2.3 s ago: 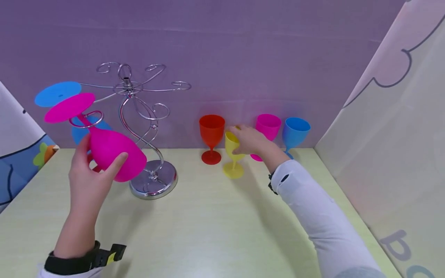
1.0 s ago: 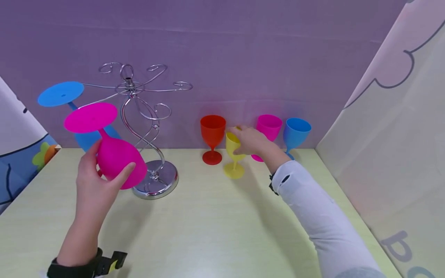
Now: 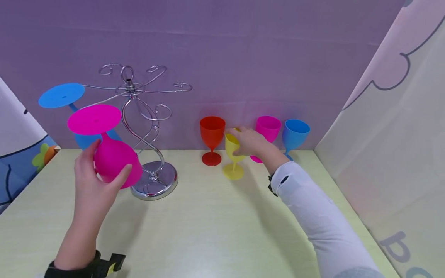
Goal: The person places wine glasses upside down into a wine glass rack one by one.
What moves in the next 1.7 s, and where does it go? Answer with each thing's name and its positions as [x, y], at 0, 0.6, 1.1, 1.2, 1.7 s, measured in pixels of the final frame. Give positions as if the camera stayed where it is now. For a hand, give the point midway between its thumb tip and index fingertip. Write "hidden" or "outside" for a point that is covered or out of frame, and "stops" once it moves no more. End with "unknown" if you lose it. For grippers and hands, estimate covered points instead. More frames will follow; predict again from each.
left hand: [117, 154] [116, 150] [115, 149] [115, 150] [147, 157]

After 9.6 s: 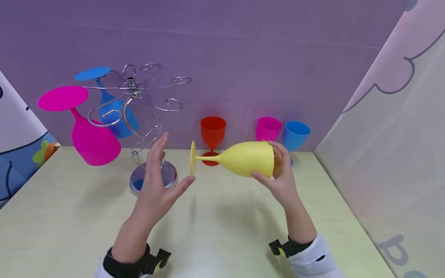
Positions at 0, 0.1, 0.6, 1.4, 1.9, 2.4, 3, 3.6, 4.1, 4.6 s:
yellow plastic wine glass: [240, 159] [241, 160] [241, 159] [228, 164] [223, 169] [221, 173] stops
left hand: [182, 157] [182, 157] [182, 157] [194, 162] [206, 168] [216, 175] [219, 179] stops
right hand: [257, 156] [258, 156] [260, 156] [240, 166] [231, 171] [227, 174] stops

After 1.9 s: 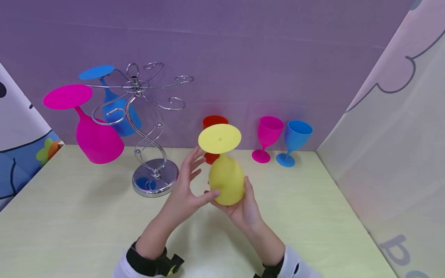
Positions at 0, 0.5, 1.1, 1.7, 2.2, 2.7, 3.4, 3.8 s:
yellow plastic wine glass: [225, 168] [223, 172] [221, 174] [221, 175] [221, 175] [220, 174] [218, 173] [206, 165]
left hand: [208, 167] [218, 173] [221, 178] [221, 178] [221, 178] [220, 178] [217, 177] [206, 172]

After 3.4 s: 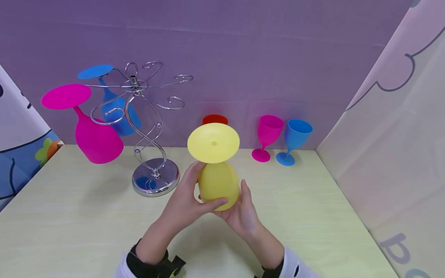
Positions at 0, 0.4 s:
yellow plastic wine glass: [218, 172] [206, 165]
left hand: [217, 177] [205, 171]

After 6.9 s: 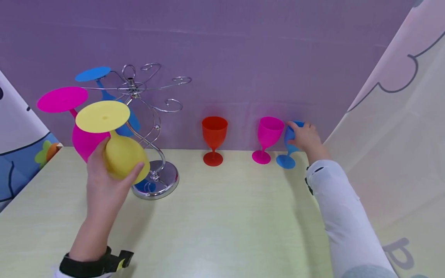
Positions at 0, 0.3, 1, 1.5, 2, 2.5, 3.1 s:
left hand: [128, 151] [127, 152] [130, 156] [127, 155] [123, 149] [119, 145] [111, 142]

